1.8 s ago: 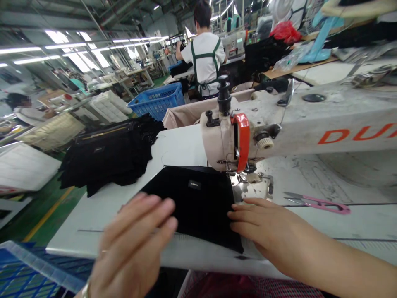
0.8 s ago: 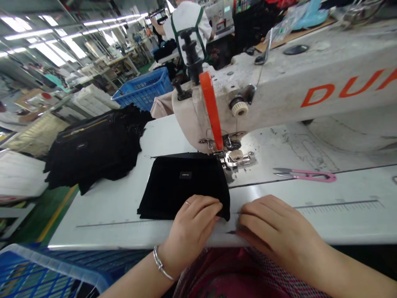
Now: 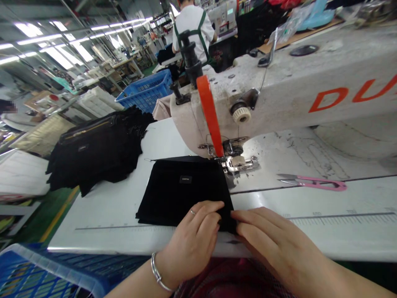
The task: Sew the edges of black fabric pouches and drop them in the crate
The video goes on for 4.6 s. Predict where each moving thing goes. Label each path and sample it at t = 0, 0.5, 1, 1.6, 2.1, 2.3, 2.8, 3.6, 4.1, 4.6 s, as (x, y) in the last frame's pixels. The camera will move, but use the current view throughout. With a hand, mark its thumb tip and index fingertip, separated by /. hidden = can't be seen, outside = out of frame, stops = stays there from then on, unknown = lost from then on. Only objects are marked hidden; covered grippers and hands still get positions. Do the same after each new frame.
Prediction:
black fabric zip pouch: (186, 193) (184, 193) (183, 180) (184, 176) (182, 166) (181, 158) (180, 146) (205, 229) (206, 227) (203, 222)
left hand: (213, 225)/(224, 223) (223, 226)/(235, 214) (223, 205)/(233, 194) (222, 212)/(231, 207) (217, 198)/(225, 195) (214, 184)/(223, 181) (211, 165)/(218, 167) (213, 183)/(211, 164) (210, 178)/(222, 170) (232, 292)/(247, 264)
right hand: (250, 238)/(234, 234) (246, 240)/(230, 238) (241, 219)/(228, 220) (241, 219)/(231, 218) (237, 213)/(226, 204) (233, 204)/(224, 192) (233, 189)/(225, 183) (242, 169)/(241, 166) (236, 188)/(223, 184) (252, 212)/(240, 190)

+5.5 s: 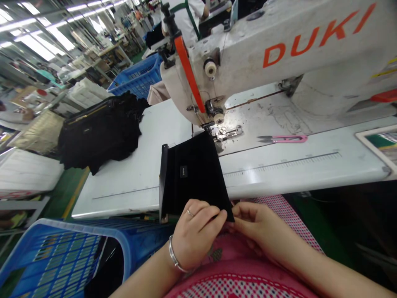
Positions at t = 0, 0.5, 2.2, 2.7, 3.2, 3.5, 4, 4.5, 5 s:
black fabric zip pouch: (195, 178) (195, 178) (184, 123) (183, 139) (181, 158) (180, 169) (191, 180) (187, 167) (185, 165)
left hand: (220, 221)/(228, 215) (220, 221)/(229, 217) (206, 145)/(213, 145) unknown
right hand: (226, 219)/(234, 226) (240, 222)/(238, 227) (220, 152)/(211, 145) (220, 149)/(213, 147) (230, 141)/(227, 137) (228, 140)/(228, 136) (226, 147)/(218, 149) (236, 173)/(246, 179) (231, 159)/(218, 161)

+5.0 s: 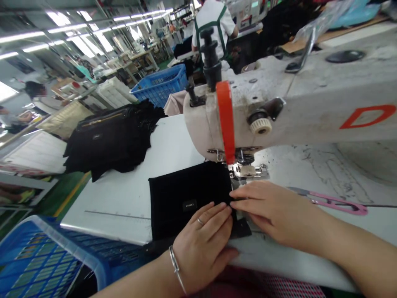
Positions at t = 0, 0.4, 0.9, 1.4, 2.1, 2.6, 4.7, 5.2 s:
black fabric zip pouch: (191, 203) (191, 175) (191, 161) (192, 157) (190, 159) (190, 157) outside outside
left hand: (238, 254)/(237, 221) (225, 210)/(229, 194) (223, 188)/(227, 176) (220, 182)/(224, 181) (224, 175)/(227, 176) (224, 172)/(227, 173) (66, 292)/(61, 286) (108, 182)/(106, 170)
right hand: (250, 211)/(232, 209) (246, 199)/(228, 192) (244, 189)/(233, 182) (242, 183)/(248, 187) (243, 182)/(233, 178) (244, 182)/(231, 174) unknown

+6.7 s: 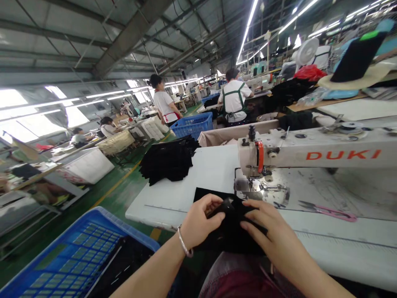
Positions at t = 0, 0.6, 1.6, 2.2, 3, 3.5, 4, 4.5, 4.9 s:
black fabric zip pouch: (223, 223) (234, 242) (221, 201) (227, 203) (228, 204) (227, 194) (226, 197) stops
left hand: (223, 214)/(225, 208) (226, 228)/(225, 222) (245, 181)/(244, 176) (246, 192)/(253, 188) (246, 192)/(254, 188) (231, 204)/(243, 189) (231, 213)/(242, 200) (259, 237)/(263, 222) (254, 228)/(264, 220)
right hand: (245, 224)/(243, 221) (258, 240)/(254, 237) (251, 200)/(246, 201) (260, 200)/(251, 197) (260, 201)/(252, 199) (264, 207)/(253, 203) (267, 213)/(254, 210) (289, 200)/(274, 194) (274, 213)/(277, 216)

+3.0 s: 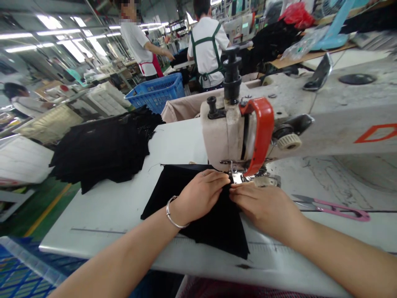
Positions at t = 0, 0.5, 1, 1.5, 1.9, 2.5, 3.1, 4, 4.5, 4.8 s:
black fabric zip pouch: (198, 209) (193, 201) (193, 205) (195, 209) (195, 206) (195, 207) (193, 204) (194, 189) (193, 185) (193, 182)
left hand: (222, 190)/(233, 182) (199, 219)/(215, 195) (198, 236)/(215, 213) (242, 281)/(247, 250) (234, 252)/(247, 237) (229, 247)/(240, 245) (232, 239)/(246, 220) (231, 235)/(244, 231) (232, 228)/(241, 226) (230, 216)/(239, 214)
right hand: (241, 201)/(230, 199) (249, 223)/(232, 218) (252, 229)/(233, 223) (279, 195)/(260, 190) (263, 226)/(265, 227) (265, 266)/(249, 263) (258, 268)/(243, 267) (258, 246)/(244, 241) (256, 240)/(242, 229) (259, 235)/(247, 229)

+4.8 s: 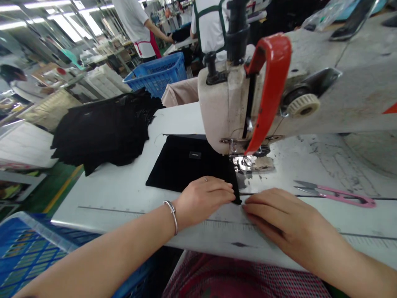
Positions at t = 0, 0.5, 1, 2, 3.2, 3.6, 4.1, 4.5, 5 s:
black fabric zip pouch: (192, 166) (192, 165) (192, 165) (189, 139) (213, 232) (209, 229) (210, 221) (205, 229) (205, 220)
left hand: (228, 199)/(237, 198) (228, 199)/(237, 196) (230, 205)/(239, 202) (223, 163)/(228, 163) (225, 186)/(232, 174) (221, 177)/(231, 170) (184, 266)/(207, 235) (191, 279)/(220, 255) outside
right hand: (256, 217)/(244, 211) (246, 208)/(240, 206) (257, 221)/(242, 213) (242, 191)/(233, 174) (254, 179)/(244, 175) (246, 191)/(233, 182) (250, 209)/(238, 194) (237, 277)/(239, 280) outside

